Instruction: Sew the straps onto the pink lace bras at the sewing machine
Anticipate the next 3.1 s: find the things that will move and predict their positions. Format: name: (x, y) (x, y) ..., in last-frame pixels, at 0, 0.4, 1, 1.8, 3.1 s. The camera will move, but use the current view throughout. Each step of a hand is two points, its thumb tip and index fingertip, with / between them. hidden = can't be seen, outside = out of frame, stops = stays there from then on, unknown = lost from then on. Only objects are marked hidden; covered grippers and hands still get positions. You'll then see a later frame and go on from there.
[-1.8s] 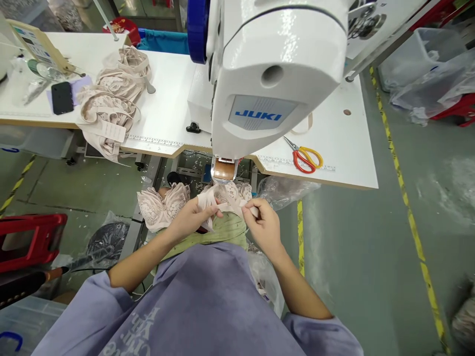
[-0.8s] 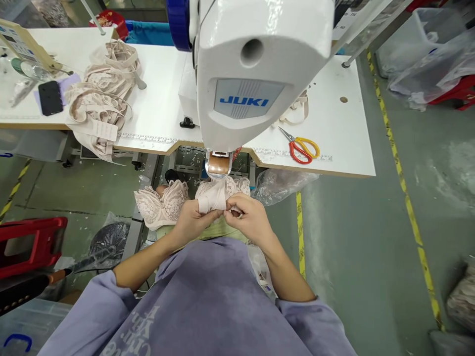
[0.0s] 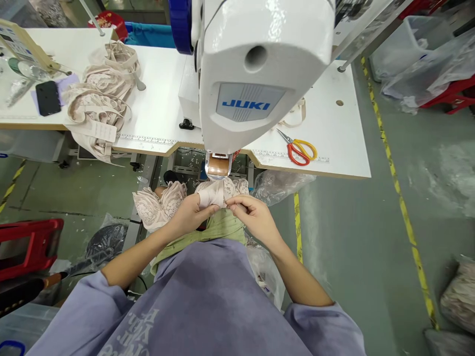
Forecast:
pink lace bra: (217, 194) (220, 194) (220, 194) (218, 192) (207, 175)
left hand: (221, 207)/(218, 211) (224, 210)/(222, 214) (227, 205)/(215, 209) (174, 189)/(198, 177) (213, 192)/(221, 169)
right hand: (232, 205)/(226, 204) (230, 210)/(232, 207) (225, 205)/(224, 207) (232, 191)/(227, 190) (225, 165)/(222, 166)

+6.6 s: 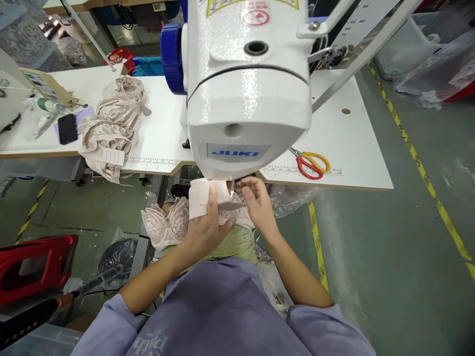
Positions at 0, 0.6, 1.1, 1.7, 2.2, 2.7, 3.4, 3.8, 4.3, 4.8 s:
pink lace bra: (212, 201) (241, 221) (231, 219) (233, 216) (227, 218) (226, 219) (223, 221) (221, 217) (219, 221) (224, 219)
red and yellow scissors: (309, 163) (309, 163) (309, 163) (309, 163) (308, 183) (243, 240) (243, 244) (232, 238) (255, 237) (302, 169)
left hand: (235, 220)/(216, 189) (241, 243)/(238, 233) (225, 222)/(222, 234) (221, 216)/(213, 228) (211, 213)/(212, 223) (214, 213)/(215, 224) (209, 214)/(207, 225) (208, 215)/(208, 225) (206, 214)/(204, 225) (218, 220)/(216, 235)
right hand: (241, 187)/(240, 181) (232, 240)/(235, 247) (231, 225)/(230, 213) (261, 199)/(253, 194) (306, 193)/(309, 187) (248, 247)/(245, 232) (248, 256)/(244, 236) (236, 244)/(232, 228) (257, 241)/(252, 227) (236, 224)/(232, 211)

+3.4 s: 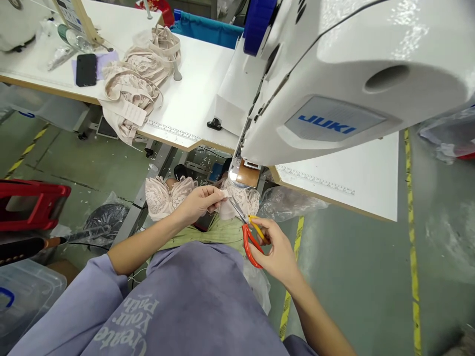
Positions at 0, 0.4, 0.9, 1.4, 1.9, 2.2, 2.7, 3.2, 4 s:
pink lace bra: (237, 203) (236, 199) (234, 202) (239, 202) (241, 208) (239, 198) (230, 181) stops
red and yellow scissors: (250, 229) (241, 222) (262, 227) (325, 176) stops
left hand: (226, 193)/(219, 204) (224, 193)/(219, 204) (223, 192)/(217, 203) (236, 200)/(228, 214) (234, 220)/(246, 205) (246, 250)/(250, 194) (239, 201)/(245, 179) (236, 197)/(244, 173) (234, 196)/(241, 173)
right hand: (250, 241)/(251, 223) (241, 228)/(240, 213) (263, 231)/(260, 217) (249, 209)/(247, 197) (262, 199)/(256, 202) (266, 185)/(258, 187) (260, 157)/(258, 151) (261, 154)/(254, 154) (262, 152)/(259, 148)

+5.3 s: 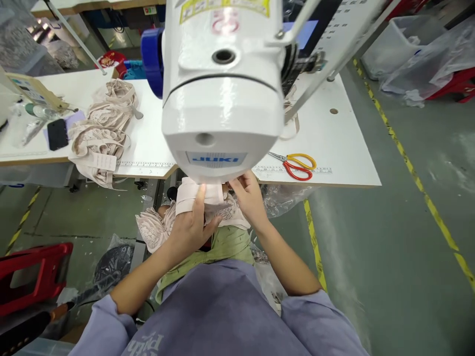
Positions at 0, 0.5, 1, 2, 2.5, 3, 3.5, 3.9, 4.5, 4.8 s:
pink lace bra: (208, 201) (222, 223) (226, 226) (243, 245) (277, 241) (231, 218) (217, 217) hidden hidden hidden
pink lace bra: (154, 227) (154, 227) (154, 227) (154, 227) (154, 227) (154, 227) (152, 243) (226, 270) (239, 240) (237, 244)
pink bra strap: hidden hidden hidden hidden hidden hidden hidden hidden (293, 119) (306, 131)
left hand: (218, 218)/(203, 186) (238, 261)/(228, 222) (217, 240)/(220, 239) (179, 221)/(178, 219) (213, 227)/(211, 222) (198, 229)/(198, 220) (149, 246)/(150, 259) (228, 232)/(224, 237) (237, 231)/(223, 242) (231, 227)/(240, 221)
right hand: (229, 176)/(229, 170) (234, 212)/(231, 213) (226, 239)/(227, 243) (292, 244)/(284, 240) (413, 269)/(391, 266) (262, 216)/(274, 207) (213, 230)/(223, 211) (224, 276)/(229, 280) (296, 123)/(289, 126) (287, 190)/(276, 191)

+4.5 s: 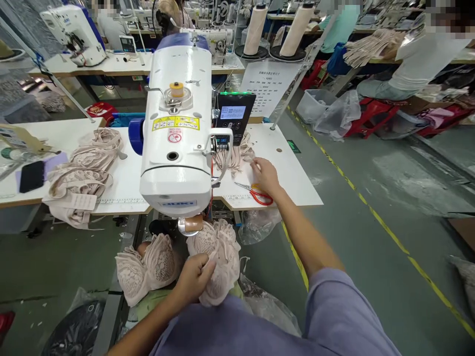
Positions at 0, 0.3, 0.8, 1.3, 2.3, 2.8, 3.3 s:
pink lace bra: (217, 269) (214, 272) (207, 285) (204, 248) (196, 266) (191, 253) (191, 248)
pink bra strap: (251, 161) (252, 175) (230, 246) (219, 220) (198, 227) hidden hidden
left hand: (216, 261)/(204, 274) (209, 257)/(217, 250) (209, 260)/(212, 274) (196, 237)/(204, 228) (191, 238)/(198, 236) (192, 230)/(199, 228) (193, 231)/(199, 230)
right hand: (253, 164)/(249, 166) (247, 218)/(240, 220) (222, 255)/(221, 258) (216, 217)/(212, 217) (198, 205)/(197, 197) (197, 204)/(195, 197) unknown

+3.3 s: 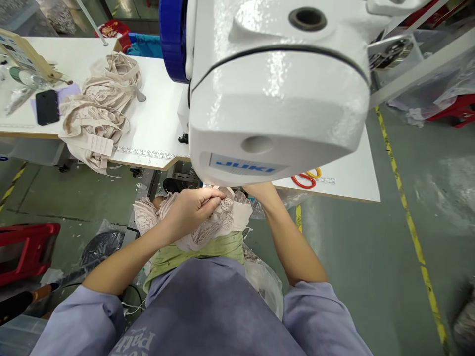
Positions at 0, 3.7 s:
pink lace bra: (214, 218) (226, 207)
left hand: (219, 199)/(225, 199) (226, 214)/(229, 194)

